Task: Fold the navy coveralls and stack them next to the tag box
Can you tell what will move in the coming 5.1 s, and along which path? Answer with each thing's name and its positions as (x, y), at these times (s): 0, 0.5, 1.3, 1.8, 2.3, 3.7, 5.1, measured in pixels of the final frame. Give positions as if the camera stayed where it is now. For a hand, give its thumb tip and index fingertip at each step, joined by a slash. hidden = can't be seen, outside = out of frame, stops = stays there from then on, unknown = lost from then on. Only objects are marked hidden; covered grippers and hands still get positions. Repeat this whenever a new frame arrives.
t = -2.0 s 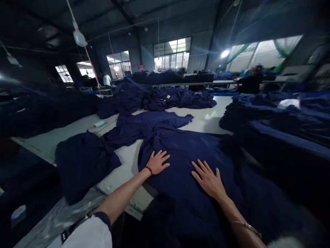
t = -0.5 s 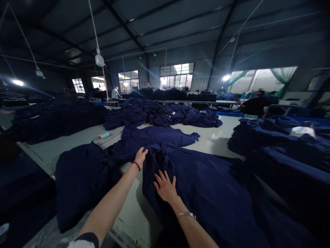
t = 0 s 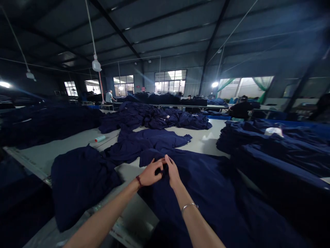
navy coveralls: (193, 193) (192, 198) (191, 201) (193, 199) (190, 198) stops
left hand: (161, 175)/(165, 173) (161, 194)/(169, 178) (159, 190)/(170, 182) (164, 165)/(168, 164) (168, 175)/(167, 173) (164, 175)/(164, 169) (161, 180)/(161, 169)

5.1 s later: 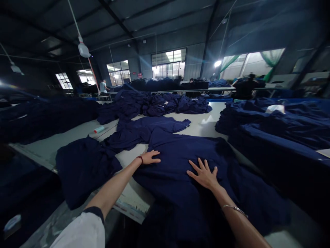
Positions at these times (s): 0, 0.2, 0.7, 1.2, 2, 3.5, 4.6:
navy coveralls: (186, 176) (186, 176) (187, 166) (183, 162) (186, 173) (186, 173) (191, 178)
left hand: (160, 163)/(160, 154) (153, 162)/(154, 158) (140, 178)/(144, 165) (129, 172)/(139, 163) (132, 172)/(141, 165) (167, 170)/(166, 160) (243, 193)/(247, 179)
right hand: (188, 171)/(190, 161) (177, 169)/(176, 159) (151, 159)/(148, 154) (149, 157)/(148, 151) (167, 180)/(157, 173) (192, 166)/(192, 158) (249, 188)/(242, 177)

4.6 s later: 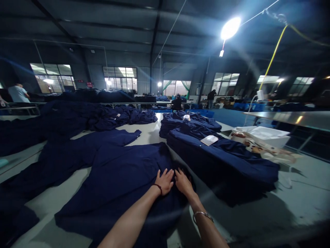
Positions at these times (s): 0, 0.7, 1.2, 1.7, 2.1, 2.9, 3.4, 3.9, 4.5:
navy coveralls: (131, 189) (133, 192) (132, 193) (131, 196) (131, 196) (128, 196) (132, 197) stops
left hand: (175, 182)/(176, 171) (170, 177)/(169, 164) (171, 177)/(170, 164) (158, 164)/(154, 155) (167, 179)/(162, 162) unknown
right hand: (177, 177)/(174, 170) (171, 169)/(172, 169) (181, 156)/(183, 152) (157, 178)/(155, 176) (171, 174)/(175, 164) (151, 178)/(151, 164) (171, 187)/(166, 183) (154, 189)/(153, 183) (160, 168)/(158, 164)

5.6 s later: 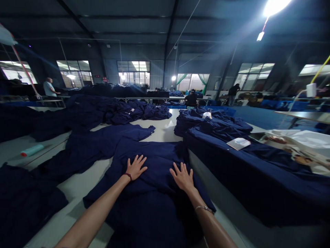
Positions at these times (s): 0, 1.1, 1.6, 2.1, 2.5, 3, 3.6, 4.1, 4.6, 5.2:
navy coveralls: (151, 187) (151, 187) (151, 187) (155, 175) (156, 177) (156, 178) (158, 179) (160, 181) stops
left hand: (147, 167)/(147, 158) (143, 173)/(142, 162) (139, 182)/(141, 170) (144, 163)/(145, 157) (135, 156)/(137, 159) (132, 157)/(135, 158) (165, 167)/(172, 165) (168, 178)/(172, 168) (152, 168)/(149, 159) (147, 171)/(148, 162)

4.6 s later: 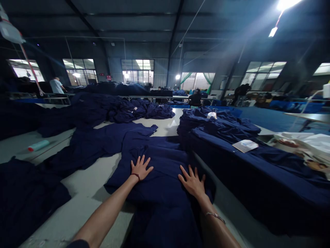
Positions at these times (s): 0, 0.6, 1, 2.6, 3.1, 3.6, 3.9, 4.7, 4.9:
navy coveralls: (160, 179) (160, 179) (160, 179) (160, 171) stops
cardboard hang tag: hidden hidden hidden (160, 191) (160, 191) (160, 191) (160, 191) (164, 186) (163, 183)
left hand: (153, 167)/(150, 158) (148, 170)/(149, 161) (145, 199)/(153, 187) unknown
right hand: (180, 174)/(181, 166) (170, 176)/(171, 167) (169, 193)/(164, 182) (184, 175)/(182, 177) (175, 179)/(175, 173) (188, 177)/(185, 171) (181, 178)/(177, 173) (171, 180)/(167, 174) (171, 180)/(167, 172)

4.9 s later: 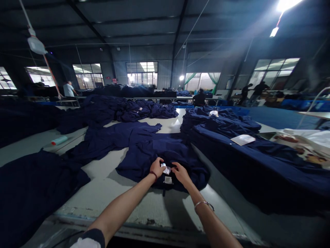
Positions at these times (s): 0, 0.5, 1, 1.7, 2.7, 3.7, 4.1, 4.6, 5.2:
cardboard hang tag: (167, 169) (168, 170) (177, 218) stops
left hand: (165, 168)/(164, 161) (166, 169)/(166, 167) (163, 171)/(166, 164) (145, 168)/(151, 165) (141, 178)/(159, 166) (161, 181)/(166, 163) (164, 174)/(166, 162) unknown
right hand: (174, 170)/(170, 164) (177, 161)/(177, 152) (184, 164)/(182, 153) (192, 170)/(186, 167) (197, 185)/(183, 165) (174, 182)/(176, 165) (174, 173)/(174, 163) (169, 179)/(169, 166) (177, 175)/(174, 167)

